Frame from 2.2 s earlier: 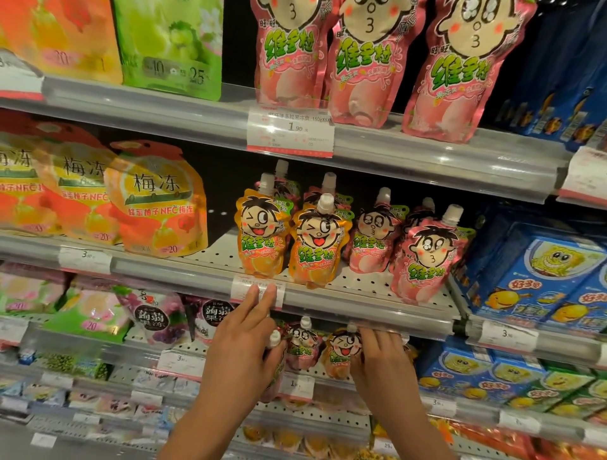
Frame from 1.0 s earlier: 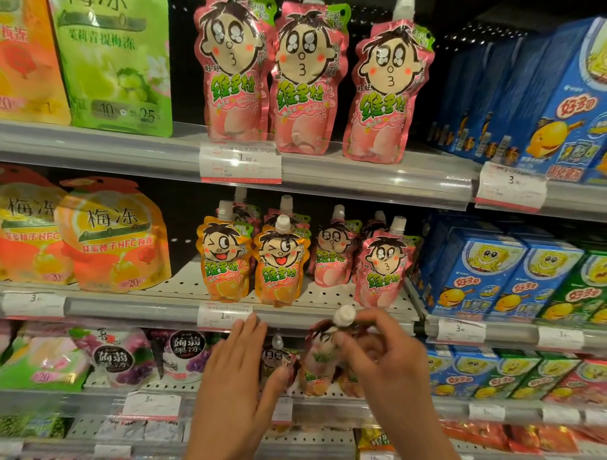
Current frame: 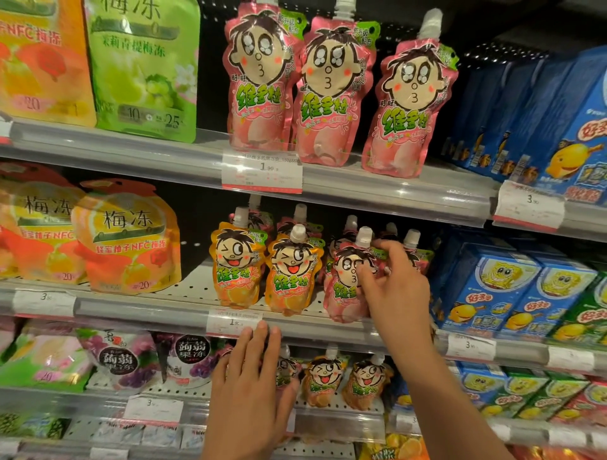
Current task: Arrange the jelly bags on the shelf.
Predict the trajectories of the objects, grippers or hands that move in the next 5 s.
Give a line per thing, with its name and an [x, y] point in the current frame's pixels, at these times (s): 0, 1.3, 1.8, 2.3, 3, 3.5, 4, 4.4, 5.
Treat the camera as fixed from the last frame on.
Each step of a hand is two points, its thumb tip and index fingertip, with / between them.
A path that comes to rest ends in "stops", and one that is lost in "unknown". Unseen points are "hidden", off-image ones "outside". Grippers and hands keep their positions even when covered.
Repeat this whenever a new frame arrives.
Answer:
pink jelly spout pouch: [287, 374] [287, 374] [287, 374] [278, 379] [254, 413] [236, 413] [202, 433] [202, 449] [204, 387]
orange jelly spout pouch: [292, 274] [292, 274] [292, 274] [292, 274] [292, 274] [292, 274] [286, 276] [312, 283] [299, 416]
left hand: [294, 382]/[273, 334] [209, 369]/[205, 327] [195, 381]/[201, 328] [188, 388]/[199, 333] [233, 417]/[244, 361] [230, 425]/[230, 379] [214, 430]/[200, 403] outside/[201, 441] [212, 394]/[196, 382]
right hand: [360, 265]/[372, 244] [310, 376]/[306, 354] [287, 376]/[293, 346] [278, 365]/[281, 359] [247, 382]/[252, 383] [244, 338]/[245, 323] [287, 247]/[304, 223] [332, 250]/[335, 250] [308, 378]/[314, 381]

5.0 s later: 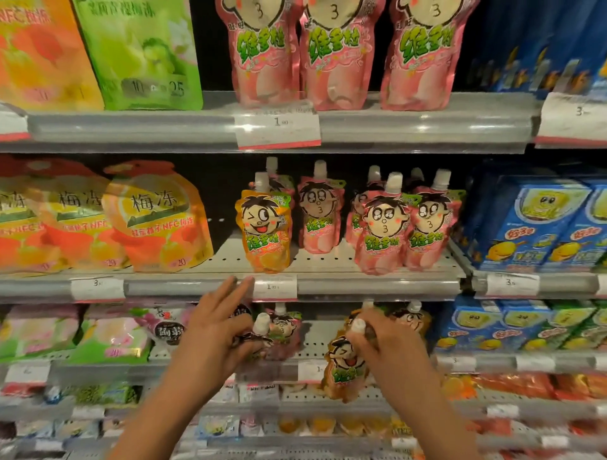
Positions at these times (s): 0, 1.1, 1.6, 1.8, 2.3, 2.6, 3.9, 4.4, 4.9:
pink jelly spout pouch: [252, 347] [254, 343] [254, 340] [256, 340] [284, 352] [290, 363] [312, 236] [313, 232] [303, 222]
orange jelly spout pouch: [345, 364] [314, 333] stops
left hand: [262, 351]/[246, 342] [249, 360]/[240, 349] [254, 366]/[242, 350] [257, 363]/[242, 345] [295, 358]/[297, 328] [308, 347]/[310, 314] [241, 334]/[244, 306] [241, 334]/[244, 309] [239, 317]/[246, 302]
right hand: [349, 329]/[356, 331] [320, 317]/[325, 321] [324, 333]/[331, 299] [325, 337]/[332, 299] [292, 350]/[296, 311] [295, 355]/[295, 322] [332, 206]/[337, 197] [325, 207]/[341, 183] [320, 281]/[320, 254]

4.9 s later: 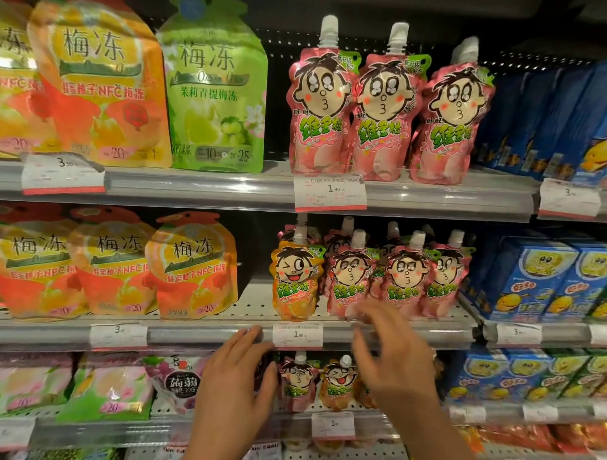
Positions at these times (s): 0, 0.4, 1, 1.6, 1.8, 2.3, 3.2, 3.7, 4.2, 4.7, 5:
pink jelly spout pouch: [298, 383] [298, 383] [298, 383] [298, 383] [298, 383] [288, 405] [290, 289] [289, 282] [295, 280] stops
orange jelly spout pouch: [295, 279] [295, 279] [294, 284] [238, 357] [231, 371] [230, 376] [232, 383] [229, 381] [243, 386] [284, 409] [293, 386]
left hand: [274, 368]/[276, 351] [289, 307]/[266, 274] [296, 295]/[291, 288] [234, 368]/[231, 325] [223, 381]/[224, 352] [224, 387]/[224, 367] [230, 398]/[208, 399] [229, 400]/[220, 388] [238, 400]/[234, 384] [292, 423]/[286, 413] [294, 396]/[288, 394]
right hand: [356, 330]/[355, 304] [333, 399]/[337, 345] [326, 411]/[330, 344] [313, 409]/[307, 380] [291, 405]/[295, 355] [293, 396]/[286, 392] [297, 267]/[300, 254] [288, 254]/[295, 230] [348, 379]/[339, 369] [414, 416]/[420, 387] [415, 401]/[433, 373]

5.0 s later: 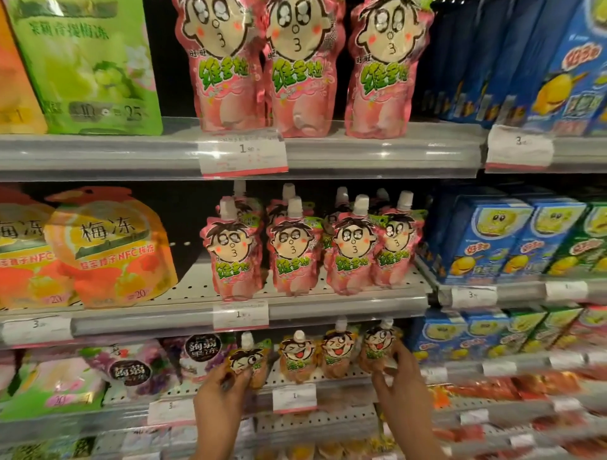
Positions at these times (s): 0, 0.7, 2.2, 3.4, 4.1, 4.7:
pink jelly spout pouch: [230, 257] [230, 257] [230, 257] [240, 258] [245, 259] [250, 258]
left hand: [250, 374]/[244, 372] [252, 369]/[253, 365] [222, 282]/[200, 258] [244, 268]/[222, 250] [247, 272]/[226, 253] [212, 307]/[206, 281]
right hand: [374, 369]/[392, 341] [379, 361]/[395, 347] [378, 269]/[386, 265] [404, 257]/[429, 250] [393, 263]/[415, 248] [256, 361]/[250, 315]

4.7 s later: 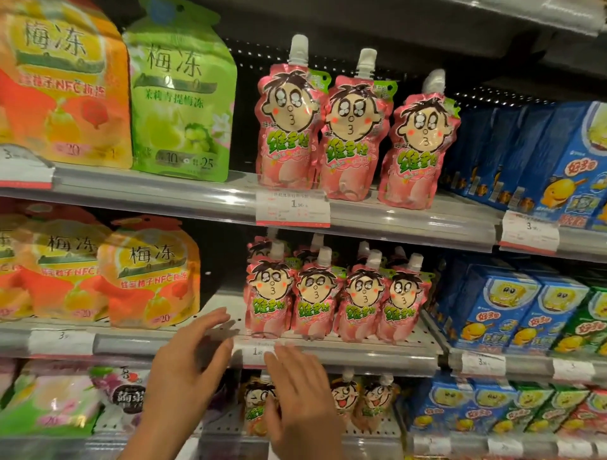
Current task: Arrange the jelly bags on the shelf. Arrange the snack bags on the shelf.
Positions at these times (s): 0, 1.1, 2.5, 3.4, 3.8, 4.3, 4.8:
left hand: [232, 343]/[231, 317] [51, 393]/[32, 344] outside outside outside outside outside
right hand: [264, 405]/[264, 356] [136, 431]/[135, 370] outside outside outside outside outside

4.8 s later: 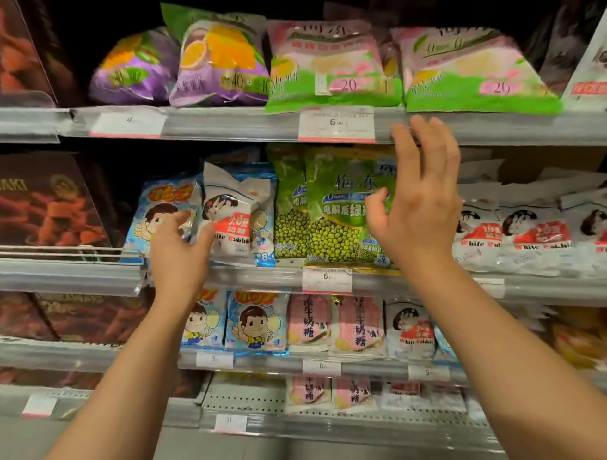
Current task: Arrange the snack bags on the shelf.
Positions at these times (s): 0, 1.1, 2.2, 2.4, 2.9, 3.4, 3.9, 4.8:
White Rabbit candy bag: [230, 216] [388, 284] [421, 315] [418, 317] [408, 323] [280, 321] [226, 315] [207, 312]
blue cartoon candy bag: [446, 343] [446, 343] [463, 331] [467, 343] [478, 325] [442, 281] [384, 284] [235, 213]
left hand: [210, 223]/[192, 213] [376, 272]/[364, 259] [394, 315]/[400, 285] [395, 316]/[400, 289] [392, 312]/[395, 284] [277, 317]/[272, 291] [235, 316]/[231, 286] [233, 312]/[219, 315]
right hand: [391, 187]/[406, 129] [403, 303]/[403, 284] [472, 347]/[479, 343] [479, 355]/[479, 345] [487, 331]/[483, 315] [458, 288]/[461, 283] [399, 295]/[407, 307] [266, 205]/[287, 178]

